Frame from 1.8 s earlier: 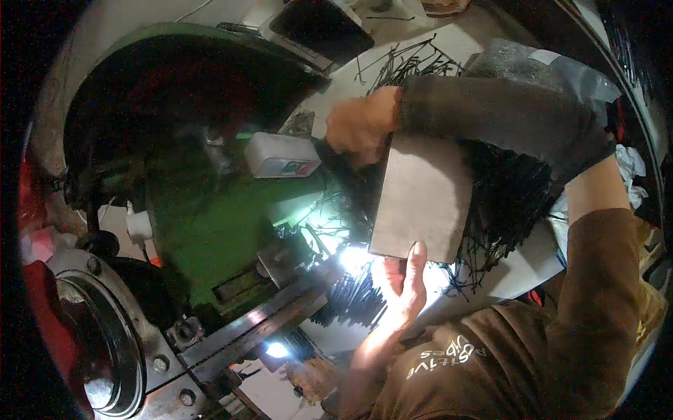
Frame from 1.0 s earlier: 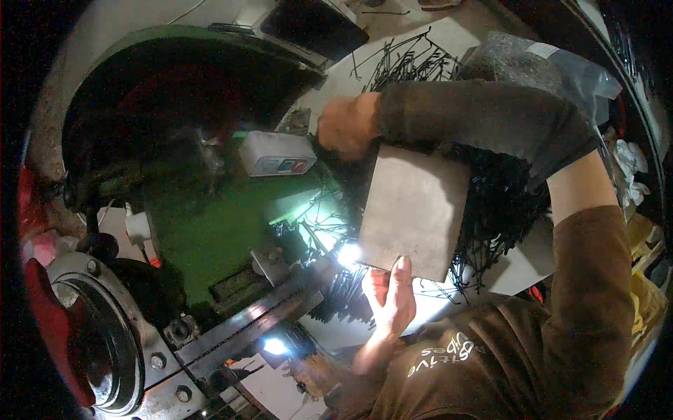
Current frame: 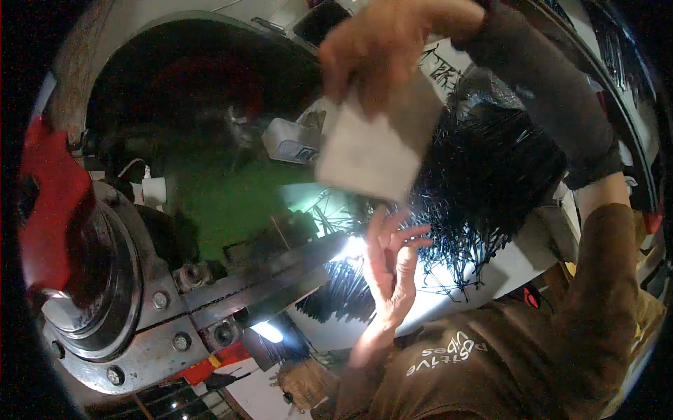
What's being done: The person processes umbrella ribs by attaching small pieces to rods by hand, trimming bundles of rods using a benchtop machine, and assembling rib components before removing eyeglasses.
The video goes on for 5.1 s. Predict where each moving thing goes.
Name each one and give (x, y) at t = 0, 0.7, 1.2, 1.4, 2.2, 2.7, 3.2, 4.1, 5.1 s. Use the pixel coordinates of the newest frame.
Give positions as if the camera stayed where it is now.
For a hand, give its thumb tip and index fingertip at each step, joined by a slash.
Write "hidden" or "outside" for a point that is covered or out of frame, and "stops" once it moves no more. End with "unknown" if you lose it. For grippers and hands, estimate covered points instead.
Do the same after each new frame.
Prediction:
brown rectangular board: (379, 134) (315, 98) (327, 103) (314, 104) stops
black smartphone: (321, 23) (321, 23) (321, 23) (321, 23) (321, 23) (321, 23) (330, 27) (381, 53) (338, 67)
left hand: (405, 242)/(397, 213) (438, 253)/(440, 244) (435, 251)/(439, 244) (433, 251)/(436, 243) (441, 255)/(441, 243) (449, 259)/(448, 248) (450, 260)/(451, 250) (457, 266)/(458, 256) (460, 265)/(461, 254)
right hand: (376, 111)/(359, 101) (306, 87)/(298, 82) (320, 84)/(311, 84) (304, 83)/(300, 79) (314, 92)/(280, 76) (319, 56)/(287, 46) (334, 31)/(316, 15) (369, 36)/(355, 27) (346, 52)/(325, 42)

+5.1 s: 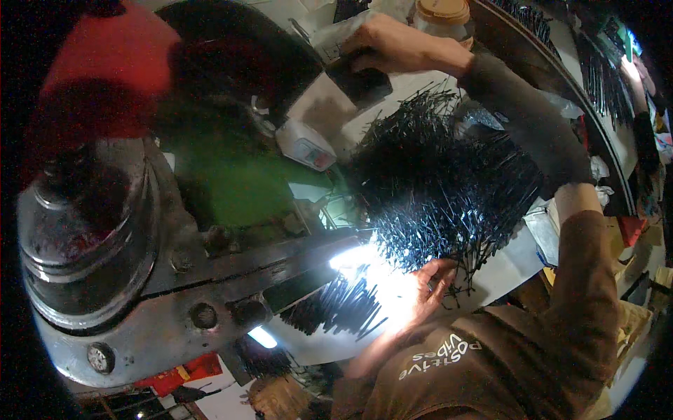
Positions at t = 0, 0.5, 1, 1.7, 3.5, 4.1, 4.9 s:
black smartphone: (357, 79) (339, 78) (337, 72) (346, 100) hidden hidden hidden
left hand: (452, 273)/(451, 265) (448, 275)/(449, 265) (448, 273)/(449, 264) (447, 307)/(451, 296) (366, 321)/(357, 316) (335, 305)/(330, 304) (337, 303)/(328, 300)
right hand: (363, 66)/(346, 54) (352, 61)/(347, 42) (348, 100)/(349, 52) (394, 130)/(391, 107) (416, 282)/(411, 277) (406, 286)/(396, 281) (403, 288)/(391, 282)

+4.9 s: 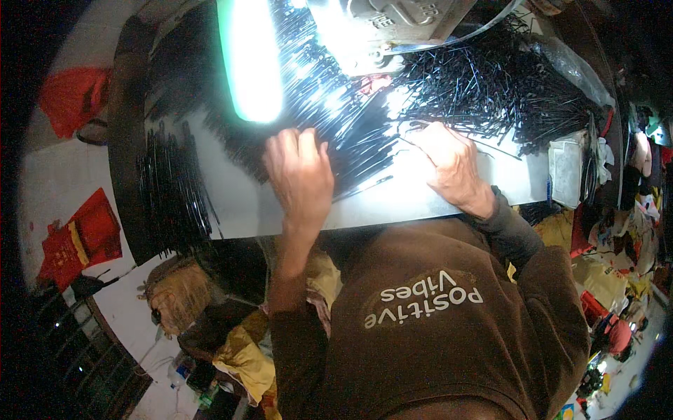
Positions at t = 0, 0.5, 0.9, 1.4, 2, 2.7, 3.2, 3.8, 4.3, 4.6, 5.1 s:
left hand: (321, 144)/(312, 136) (319, 141)/(315, 132) (316, 143)/(314, 136) (372, 202)/(380, 196) (336, 104)/(343, 85) (346, 89)/(362, 63) (377, 96)/(383, 66) (270, 388)/(267, 375) (257, 417)/(244, 399) (257, 399)/(245, 383) (236, 356)/(232, 347)
right hand: (419, 150)/(410, 136) (410, 154)/(410, 145) (417, 153)/(412, 142) (417, 150)/(407, 132) (378, 106)/(375, 94) (388, 84)/(380, 77) (395, 75)/(389, 73) (366, 139)/(347, 125) (282, 236)/(271, 236) (277, 244)/(267, 244) (281, 245)/(273, 245)

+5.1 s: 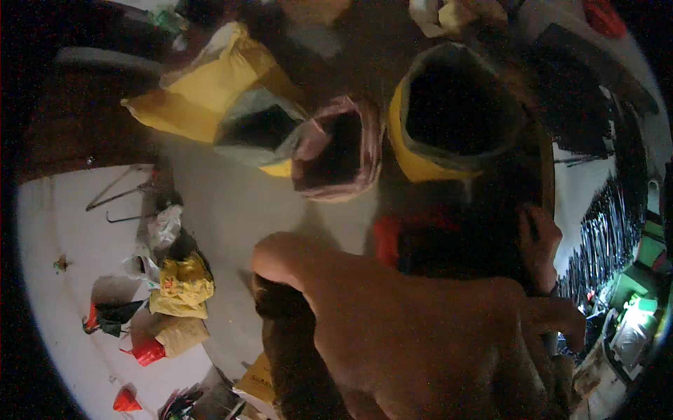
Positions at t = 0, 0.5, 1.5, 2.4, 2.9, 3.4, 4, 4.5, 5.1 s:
short black umbrella rib: hidden hidden hidden hidden hidden (569, 319) (568, 321) (574, 321) (584, 319)
left hand: (350, 89)/(351, 77) (386, 74)/(378, 69) (528, 166)/(525, 164) (597, 290)/(606, 289) (602, 297)/(604, 298) (568, 313)/(575, 314) (604, 258)/(610, 260) (598, 286)/(605, 292) (596, 298)/(608, 296)
right hand: (526, 215)/(526, 206) (514, 219)/(517, 205) (512, 252)/(517, 240) (596, 312)/(596, 309) (599, 311)/(597, 306) (564, 322)/(570, 318) (563, 322)/(574, 317) (574, 310)/(572, 308) (583, 308)/(583, 302)

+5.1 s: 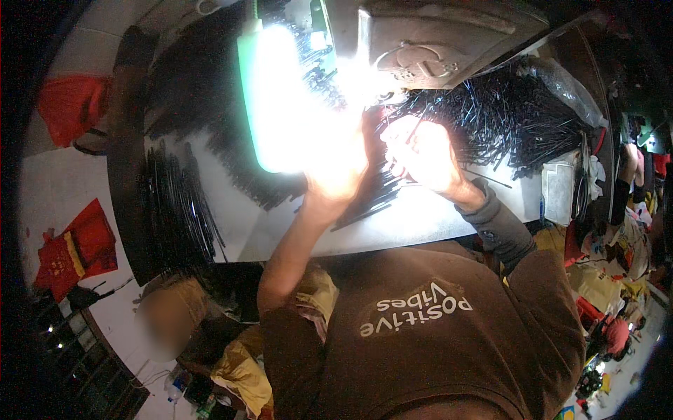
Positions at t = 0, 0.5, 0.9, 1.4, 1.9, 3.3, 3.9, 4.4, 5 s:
left hand: (369, 135)/(362, 102) (361, 115)/(374, 94) (356, 117)/(370, 96) (360, 126)/(370, 98) (345, 153)/(350, 159) (323, 113)/(338, 107) (336, 95)/(350, 92) (340, 97)/(353, 93) (330, 106)/(343, 101)
right hand: (392, 145)/(386, 139) (395, 133)/(389, 130) (393, 134)/(388, 130) (395, 131)/(390, 131) (392, 132)/(377, 128) (429, 109)/(412, 104) (430, 105)/(415, 93) (429, 104)/(414, 91) (455, 142)/(438, 148)

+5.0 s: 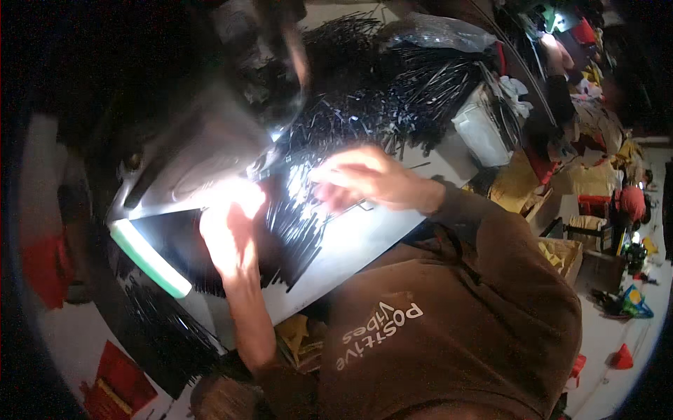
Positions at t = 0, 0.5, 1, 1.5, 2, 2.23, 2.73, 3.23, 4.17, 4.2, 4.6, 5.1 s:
hinged black umbrella rib assembly: hidden (325, 225) (292, 241) (282, 245) (287, 247) (287, 249) (284, 252) (286, 248) (291, 241) (289, 243) (296, 240) (292, 236)
thin black umbrella rod: hidden hidden hidden (343, 210) (332, 218) (329, 221) (327, 218) (322, 215) (319, 241) (319, 241) (323, 246) (317, 243)
left hand: (220, 200)/(230, 187) (259, 220)/(266, 214) (257, 203)/(262, 192) (264, 188)/(267, 185) (264, 187)/(246, 173) (266, 189)/(248, 177) (262, 183)/(250, 172) (264, 179)/(254, 173) (268, 185)/(254, 178) (268, 186)/(254, 178) (267, 182)/(254, 174) (255, 173)/(248, 170)
right hand: (330, 169)/(322, 182) (405, 106)/(404, 99) (292, 184)/(276, 178) (272, 183)/(270, 182) (265, 177)/(264, 172) (264, 177)/(263, 174) (263, 173)/(263, 169) (263, 166)/(262, 163) (292, 210)/(301, 223) (291, 212)/(302, 224) (289, 215)/(303, 227) (283, 203)/(290, 219)

